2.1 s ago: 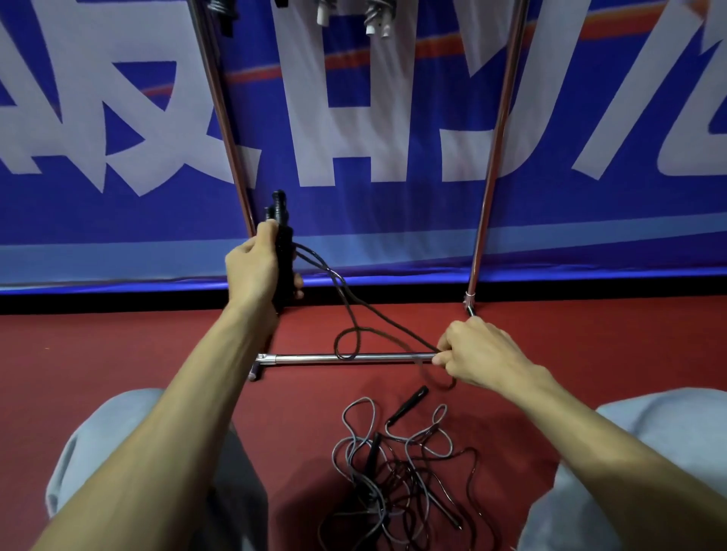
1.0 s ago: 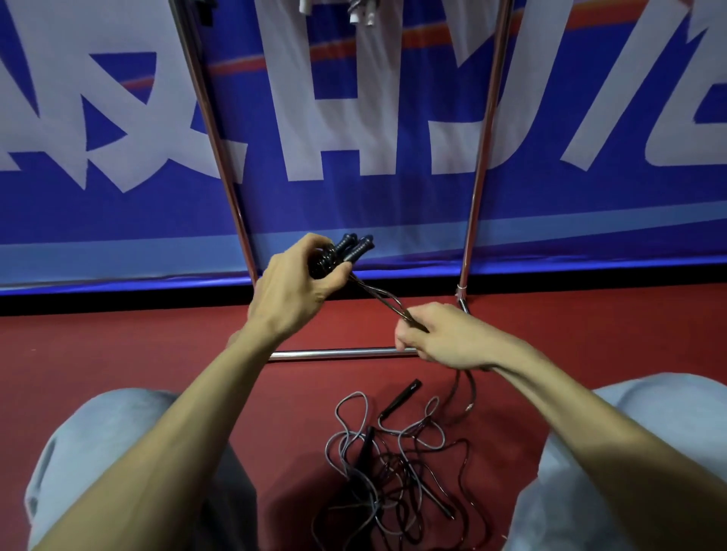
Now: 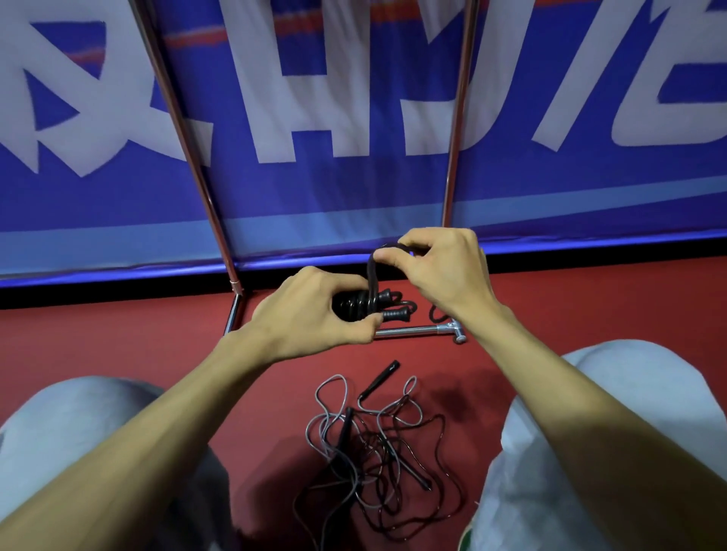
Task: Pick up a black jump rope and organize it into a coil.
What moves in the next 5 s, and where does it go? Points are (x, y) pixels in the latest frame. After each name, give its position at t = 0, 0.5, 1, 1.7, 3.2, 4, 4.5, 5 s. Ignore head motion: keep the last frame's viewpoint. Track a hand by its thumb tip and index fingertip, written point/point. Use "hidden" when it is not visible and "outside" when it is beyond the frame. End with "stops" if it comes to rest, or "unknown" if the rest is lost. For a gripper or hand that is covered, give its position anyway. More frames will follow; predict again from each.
black jump rope: (359, 304) (334, 263) (296, 253) (371, 328) (339, 283) (345, 271) (336, 268) (335, 260)
left hand: (380, 320)/(369, 315) (346, 233)/(350, 250) (313, 261)/(293, 246) (401, 343)/(373, 326) (352, 285)/(325, 269) (362, 283)/(339, 269) (354, 275)/(341, 255) (345, 255)/(335, 242)
right hand: (373, 245)/(398, 257) (371, 277)/(380, 305) (370, 302)/(392, 305) (375, 262)/(372, 266) (369, 301)/(366, 304) (382, 210)/(370, 229) (387, 215)/(378, 209) (371, 243)/(370, 250)

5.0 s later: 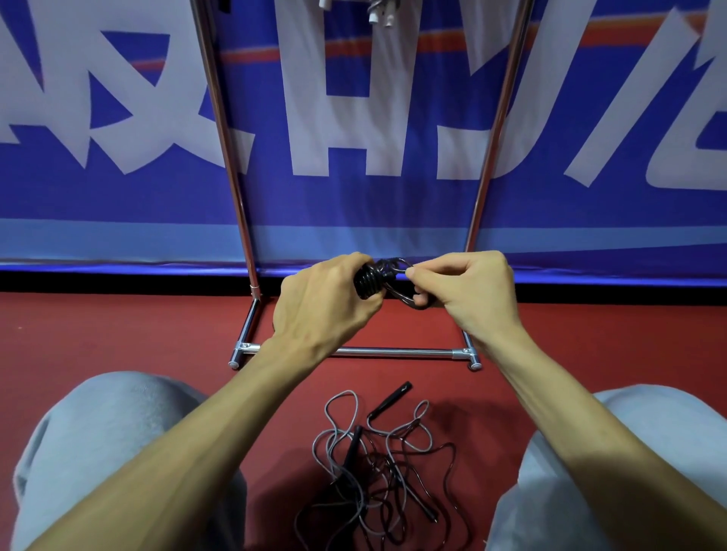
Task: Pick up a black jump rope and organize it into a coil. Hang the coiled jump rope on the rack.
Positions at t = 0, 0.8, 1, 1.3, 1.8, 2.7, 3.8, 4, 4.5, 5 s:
black jump rope: (373, 279) (386, 293) (385, 290) (393, 309) (395, 317) (373, 271) outside outside outside outside
left hand: (383, 276)/(373, 261) (375, 299)/(373, 281) (378, 294)/(372, 274) (393, 304)/(385, 292) (402, 325)/(396, 301) (401, 284)/(401, 264) outside outside outside outside
right hand: (410, 266)/(409, 273) (408, 279)/(411, 286) (420, 261)/(414, 278) (413, 278)/(414, 292) (414, 286)/(416, 306) (438, 148)/(428, 157) outside outside outside outside

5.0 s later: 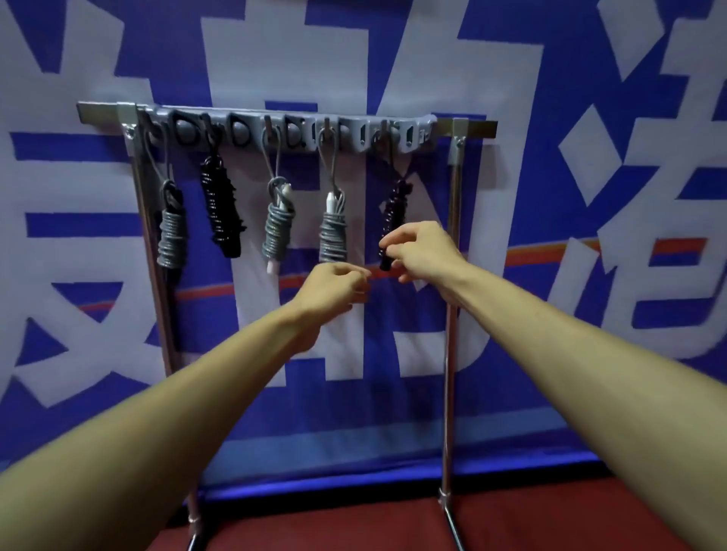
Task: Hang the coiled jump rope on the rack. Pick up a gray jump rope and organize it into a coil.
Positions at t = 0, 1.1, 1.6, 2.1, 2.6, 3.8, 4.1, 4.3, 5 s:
left hand: (362, 281)/(379, 279) outside outside outside outside outside outside outside outside
right hand: (391, 249)/(377, 247) outside outside outside outside outside outside outside outside

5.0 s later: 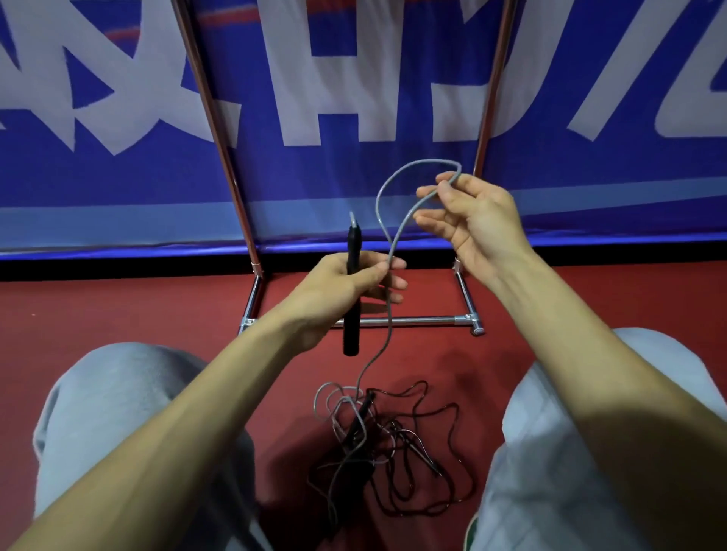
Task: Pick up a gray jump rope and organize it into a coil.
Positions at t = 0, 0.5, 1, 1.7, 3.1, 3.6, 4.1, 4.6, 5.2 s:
gray jump rope with black handles: (377, 295) (344, 284) (330, 279) (390, 305) (330, 296) (372, 299) (383, 309) (342, 291) (379, 303)
left hand: (384, 265)/(403, 270) (330, 222)/(337, 219) (292, 219)/(296, 208) (401, 263)/(417, 276) (290, 201)/(300, 190) (366, 261)/(383, 257) (394, 269)/(402, 275) (313, 203)/(319, 201) (377, 260)/(383, 272)
right hand: (436, 186)/(435, 183) (393, 282)/(370, 271) (364, 274)/(356, 284) (446, 192)/(442, 200) (347, 338)/(340, 341) (420, 205)/(413, 200) (434, 193)/(434, 201) (373, 284)/(355, 277) (404, 222)/(404, 216)

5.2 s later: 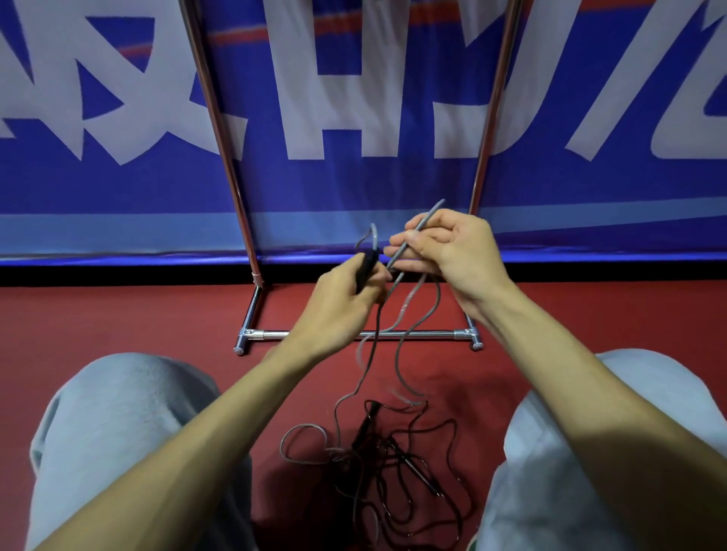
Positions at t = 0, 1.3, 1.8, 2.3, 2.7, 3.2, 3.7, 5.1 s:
gray jump rope with black handles: (381, 318) (330, 311) (359, 310) (374, 322) (331, 305) (328, 315) (391, 323) (380, 331)
left hand: (379, 275)/(384, 287) (313, 233)/(326, 230) (373, 279)/(393, 274) (386, 269)/(400, 274) (305, 214)/(313, 209) (308, 224)/(322, 215) (404, 306)/(422, 307) (395, 290)/(414, 294)
right hand: (406, 238)/(407, 233) (350, 324)/(342, 312) (408, 222)/(416, 213) (432, 215)/(442, 209) (368, 293)/(348, 291) (361, 277)/(358, 261) (449, 205)/(464, 196) (433, 205)/(432, 207)

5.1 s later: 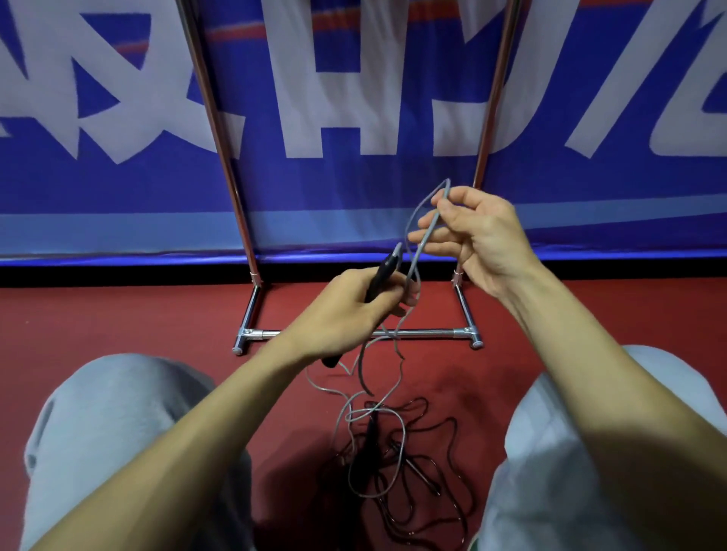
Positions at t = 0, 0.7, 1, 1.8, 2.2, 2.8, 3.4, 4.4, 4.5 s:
gray jump rope with black handles: (381, 329) (354, 320) (330, 310) (355, 321) (391, 324) (338, 312) (369, 336) (375, 339) (379, 344)
left hand: (395, 289)/(415, 293) (341, 231)/(350, 225) (302, 220)/(296, 207) (366, 273)/(383, 272) (407, 285)/(412, 289) (313, 236)/(316, 233) (382, 290)/(394, 282) (387, 292)/(386, 295) (387, 297)/(373, 305)
right hand: (434, 202)/(432, 204) (389, 267)/(368, 283) (350, 314)/(338, 310) (418, 205)/(421, 206) (449, 203)/(448, 207) (367, 313)/(350, 304) (435, 230)/(432, 229) (441, 202)/(434, 245) (410, 217)/(404, 249)

